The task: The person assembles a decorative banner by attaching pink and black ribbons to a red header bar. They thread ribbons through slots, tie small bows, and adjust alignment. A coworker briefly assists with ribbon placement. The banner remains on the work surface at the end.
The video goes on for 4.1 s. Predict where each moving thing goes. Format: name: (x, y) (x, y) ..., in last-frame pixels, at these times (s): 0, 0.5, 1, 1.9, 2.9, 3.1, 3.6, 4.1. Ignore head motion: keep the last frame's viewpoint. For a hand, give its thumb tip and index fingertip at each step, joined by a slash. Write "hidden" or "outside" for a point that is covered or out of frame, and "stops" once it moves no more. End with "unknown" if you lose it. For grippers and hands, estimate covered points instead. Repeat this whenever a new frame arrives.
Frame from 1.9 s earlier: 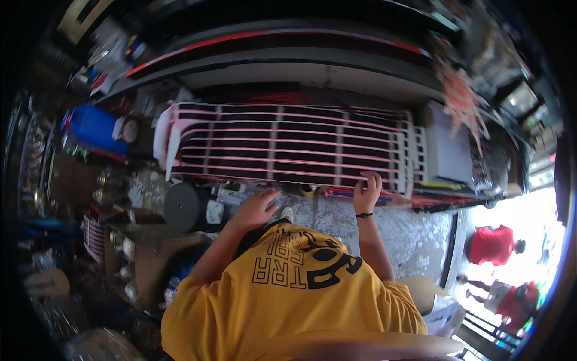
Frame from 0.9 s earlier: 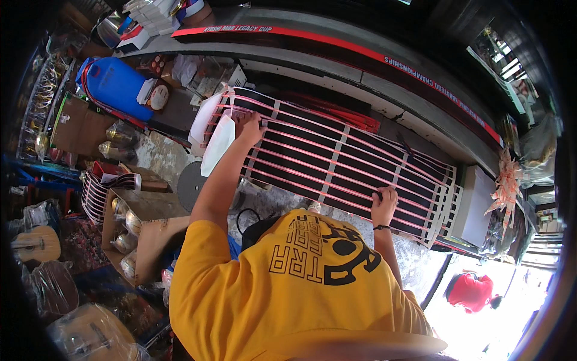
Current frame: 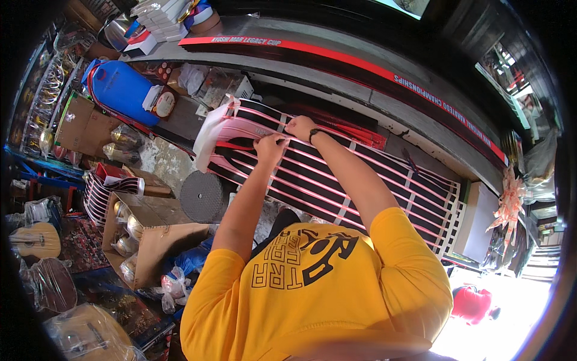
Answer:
left hand: (288, 141)/(283, 139) (290, 142)/(285, 140) (288, 146)/(287, 143) (284, 146)/(284, 142) (300, 138)/(295, 136) (299, 147)/(297, 144) stops
right hand: (285, 130)/(289, 129) (286, 139)/(287, 138) (285, 136)/(285, 136) (295, 155)/(299, 142) (293, 149)/(299, 150) stops

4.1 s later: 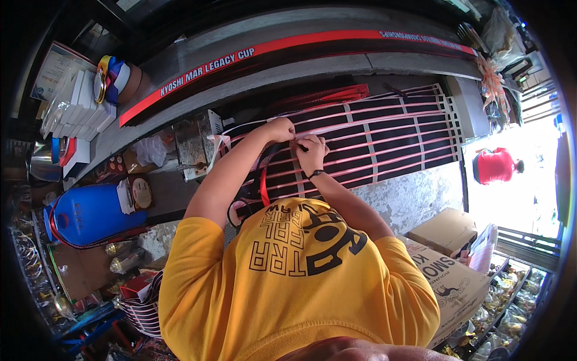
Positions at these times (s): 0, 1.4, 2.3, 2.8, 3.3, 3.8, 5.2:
strip of masking tape: (296, 161) (296, 161) (296, 160) (298, 166) (297, 168) (297, 166) (300, 175)
left hand: (293, 139)/(291, 138) (289, 158)/(282, 138) (284, 143)/(281, 141) (281, 140)/(284, 141) (271, 117)/(277, 112) (281, 156)/(280, 150) (280, 142)/(280, 129)
right hand: (295, 146)/(298, 143) (294, 139)/(293, 138) (301, 144)/(302, 132) (296, 158)/(303, 152) (294, 158)/(301, 151) (299, 155)/(301, 146) (314, 167)/(313, 164)

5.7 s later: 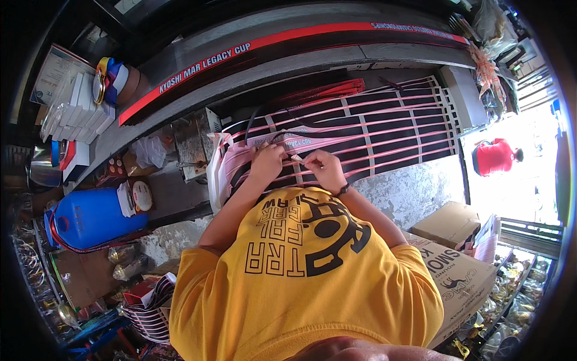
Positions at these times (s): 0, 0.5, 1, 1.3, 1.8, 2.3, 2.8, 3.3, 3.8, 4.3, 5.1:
strip of masking tape: (298, 162) (299, 169) (299, 170) (303, 158) (302, 157) (305, 155) (308, 164) (315, 166) (318, 171) (318, 172) (316, 180)
left hand: (283, 158)/(284, 157) (286, 150)/(284, 147) (287, 163)/(283, 163) (288, 149)/(286, 148) (290, 147)/(285, 145) (290, 151)/(286, 146) (293, 164)/(292, 160) (290, 162)/(292, 159) (291, 160)/(291, 156) (297, 177)/(293, 169) (297, 169)/(296, 167)
right hand: (308, 164)/(307, 161) (311, 164)/(310, 162) (315, 174)/(313, 172) (318, 163)/(318, 161) (317, 162)/(319, 161) (322, 153)/(326, 151) (326, 164)/(328, 163) (337, 167)/(341, 167) (339, 172)/(343, 172) (338, 164)/(341, 164) (337, 181)/(340, 182)

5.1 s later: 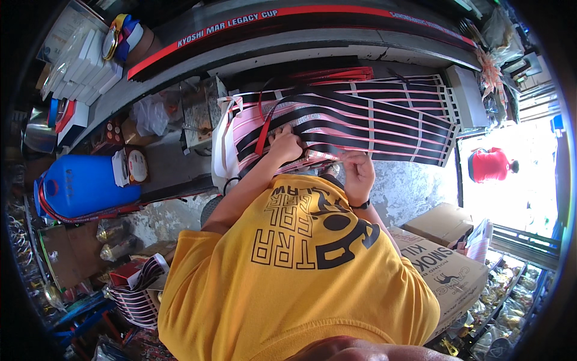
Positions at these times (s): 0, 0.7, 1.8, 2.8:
pink sheet with black ribbon stripes: (343, 126) (333, 132) (345, 130) (351, 123)
strip of masking tape: (323, 156) (327, 169) hidden hidden
left hand: (301, 149)/(300, 147) (302, 157)/(299, 142) (296, 153)/(291, 132) (296, 153)/(297, 135)
right hand: (344, 159)/(348, 160) (350, 176)/(353, 172) (415, 161)/(408, 164) (432, 130)/(451, 138)

